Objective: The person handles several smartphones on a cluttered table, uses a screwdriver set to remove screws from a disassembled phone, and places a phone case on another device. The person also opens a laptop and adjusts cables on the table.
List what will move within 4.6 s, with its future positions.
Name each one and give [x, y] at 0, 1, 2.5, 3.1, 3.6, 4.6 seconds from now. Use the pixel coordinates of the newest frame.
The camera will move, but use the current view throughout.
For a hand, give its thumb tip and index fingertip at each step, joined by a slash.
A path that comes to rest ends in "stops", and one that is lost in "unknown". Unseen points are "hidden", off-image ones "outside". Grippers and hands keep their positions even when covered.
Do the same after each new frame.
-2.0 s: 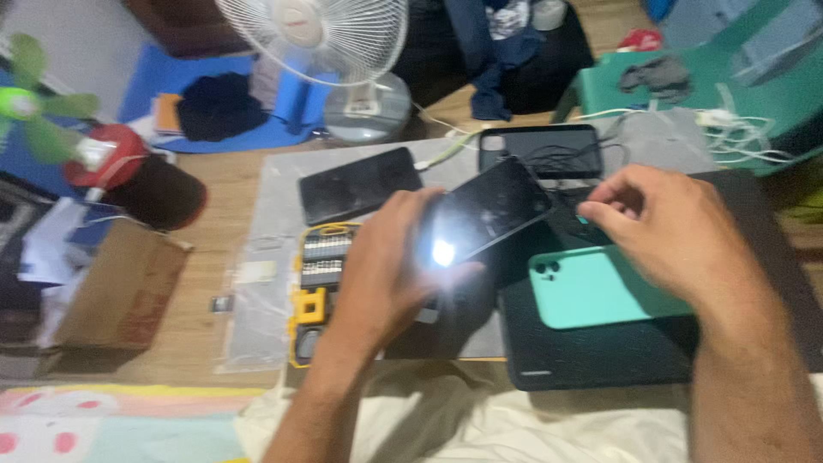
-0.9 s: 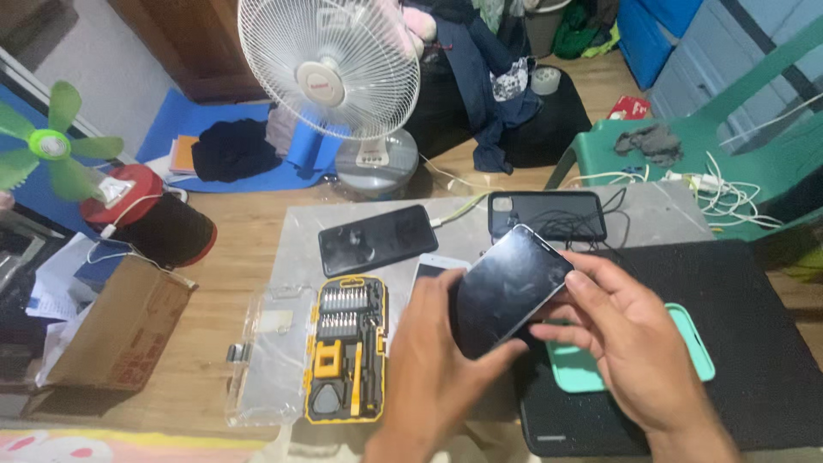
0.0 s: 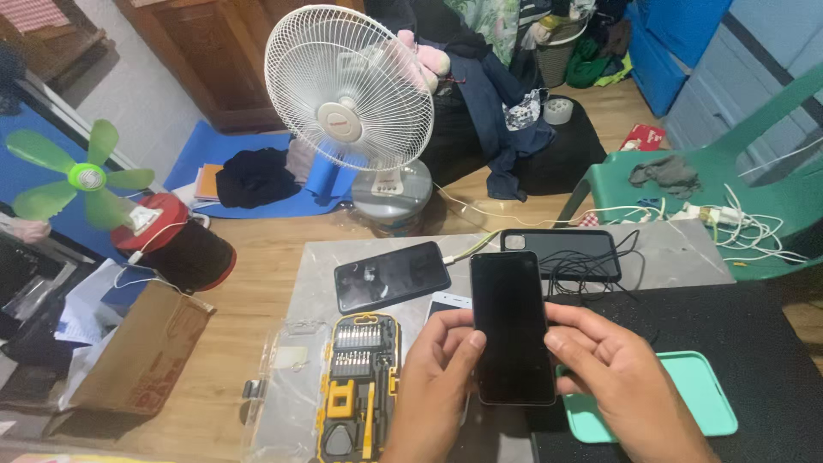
black smartphone with exposed back: [512, 328] [491, 336] [571, 332] [552, 332] [556, 313] [539, 275]
white smartphone: [447, 311] [447, 311] [454, 335] [448, 343] [448, 339] [535, 383]
left hand: [479, 336]/[481, 320] [469, 348]/[466, 327] [479, 373]/[426, 317] [481, 372]/[419, 320] [481, 363]/[417, 293] [547, 407]/[498, 333]
right hand: [549, 334]/[540, 312] [595, 347]/[591, 330] [605, 333]/[608, 317] [585, 337]/[589, 320] [593, 323]/[595, 303] [587, 285]/[576, 264]

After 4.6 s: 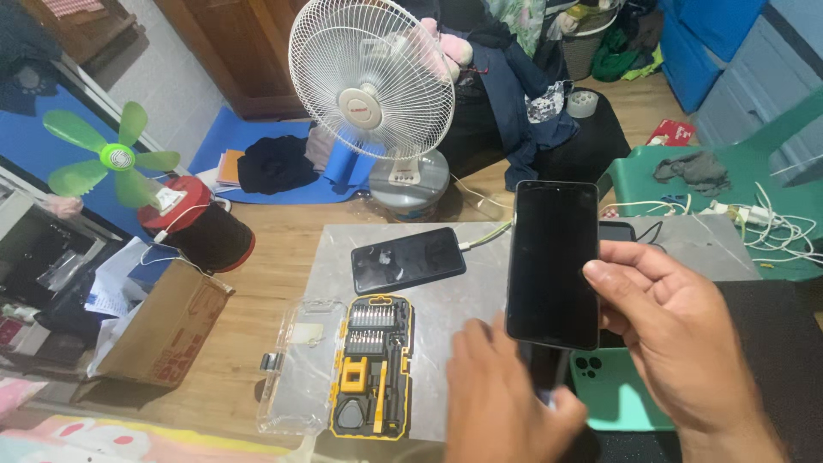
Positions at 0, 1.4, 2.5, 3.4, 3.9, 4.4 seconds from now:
black smartphone with exposed back: [554, 264] [534, 276] [458, 330] [457, 345] stops
white smartphone: [545, 370] [608, 403] [601, 383] stops
left hand: [556, 395]/[510, 320] [581, 372]/[567, 324] [458, 344]/[440, 311] [415, 348]/[444, 339] [416, 349]/[448, 344] [415, 349]/[447, 347]
right hand: [603, 275]/[593, 255] [571, 277]/[562, 263] [465, 332]/[471, 323] [460, 285]/[457, 276] [466, 283]/[459, 283] [466, 284]/[464, 284]

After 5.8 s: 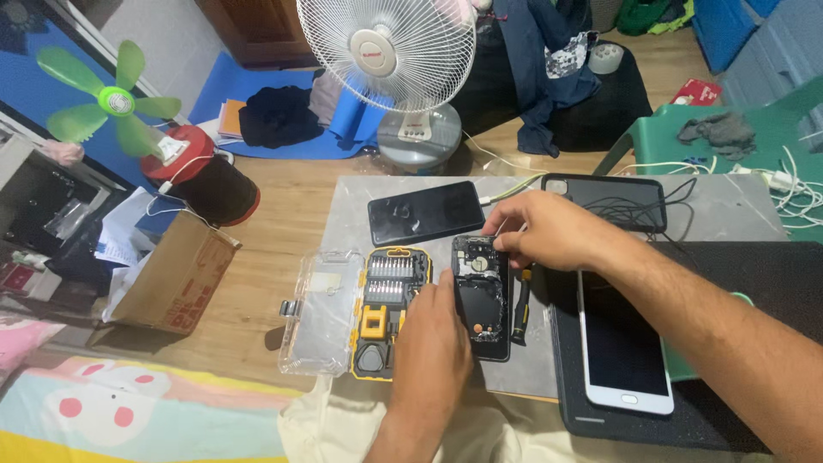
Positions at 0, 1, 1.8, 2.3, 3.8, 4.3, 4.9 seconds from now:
left hand: [454, 318]/[444, 269] [460, 318]/[461, 281] [400, 309]/[391, 265] [319, 288]/[309, 258] [367, 274]/[366, 253] [356, 270]/[356, 246] [371, 280]/[374, 264]
right hand: [500, 244]/[489, 238] [503, 250]/[499, 243] [504, 354]/[496, 326] [483, 372]/[480, 340] [517, 346]/[511, 316] [544, 340]/[539, 317] [525, 336]/[524, 317]

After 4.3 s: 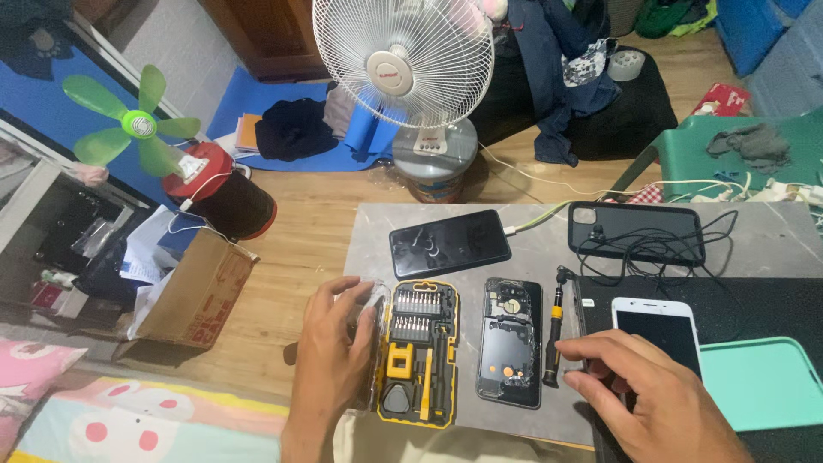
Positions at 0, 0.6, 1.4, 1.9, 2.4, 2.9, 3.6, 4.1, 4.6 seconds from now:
black and yellow screwdriver: [554, 329] [554, 329] [554, 329] [554, 329] [555, 331] [545, 333] [498, 340] [513, 328] [471, 363]
left hand: [369, 311]/[368, 285] [386, 322]/[388, 303] [403, 332]/[389, 307] [401, 333]/[390, 308] [400, 331]/[386, 306] [398, 330]/[384, 305] stops
right hand: [573, 382]/[566, 355] [553, 379]/[550, 356] [533, 373]/[532, 348] [590, 319]/[593, 299] [568, 359]/[549, 352] [558, 365]/[542, 345] [509, 348]/[506, 331] [521, 338]/[521, 315] [465, 389]/[481, 364]

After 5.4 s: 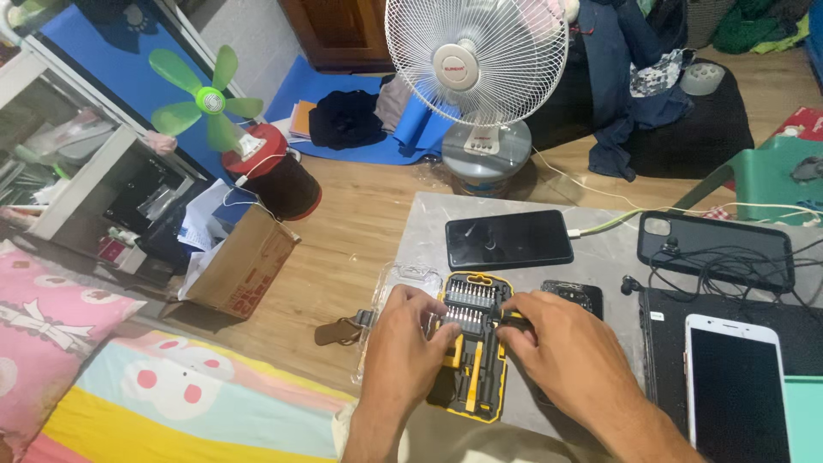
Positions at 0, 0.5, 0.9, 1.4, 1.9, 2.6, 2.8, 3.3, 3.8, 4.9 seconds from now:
black and yellow screwdriver: [514, 319] [508, 315] [496, 329] [498, 329] [570, 285] [639, 298] [637, 299] [645, 296] [650, 292] [635, 300]
left hand: [454, 328]/[439, 315] [455, 330]/[438, 315] [433, 333]/[426, 320] [441, 319]/[441, 314] [440, 325]/[438, 318] [440, 319]/[439, 311] [441, 319]/[437, 313] [439, 323]/[436, 314] [437, 315]/[437, 306] [420, 300]/[419, 300]
right hand: [500, 334]/[506, 312] [491, 330]/[497, 308] [481, 339]/[486, 324] [482, 339]/[483, 321] [544, 284]/[547, 278] [623, 274]/[605, 272] [624, 273]/[603, 266] [648, 266]/[624, 259] [649, 266]/[628, 260] [635, 285]/[611, 275]

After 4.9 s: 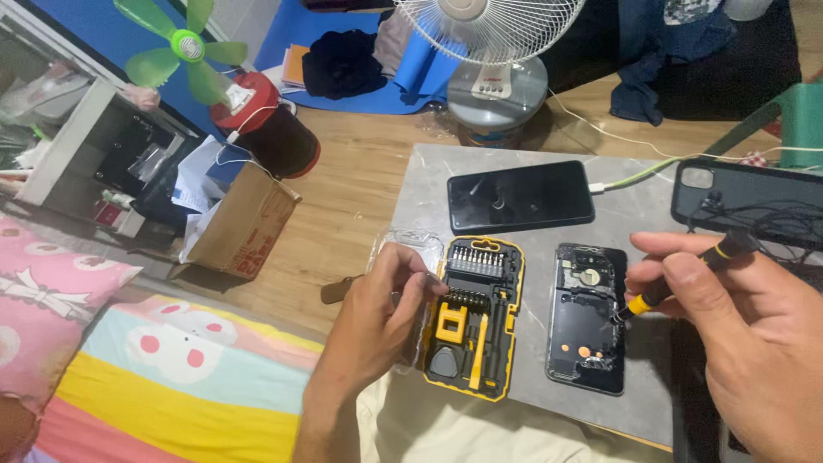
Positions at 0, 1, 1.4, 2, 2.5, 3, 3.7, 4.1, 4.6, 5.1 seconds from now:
black and yellow screwdriver: [679, 275] [551, 283] [491, 289] [502, 284] [623, 273] [657, 283] [675, 289] [668, 283] [647, 285] [640, 294]
small metal screwdriver bit: hidden hidden hidden [430, 283] [460, 290] [526, 288] [540, 289] [538, 290] [439, 263] [457, 277]
left hand: [421, 275]/[421, 274] [430, 277]/[431, 275] [435, 284]/[432, 281] [424, 270]/[421, 271] [471, 287]/[474, 273] [500, 286]/[503, 279] [510, 290]/[512, 284] [507, 289]/[508, 283] [438, 265]/[438, 253] [451, 281]/[453, 267]
right hand: [677, 256]/[645, 243] [538, 284]/[529, 275] [472, 302]/[482, 284] [487, 298]/[491, 277] [649, 244]/[608, 243] [696, 265]/[648, 251] [721, 272]/[673, 252] [712, 263]/[665, 254] [675, 267]/[635, 260] [667, 276]/[628, 266]

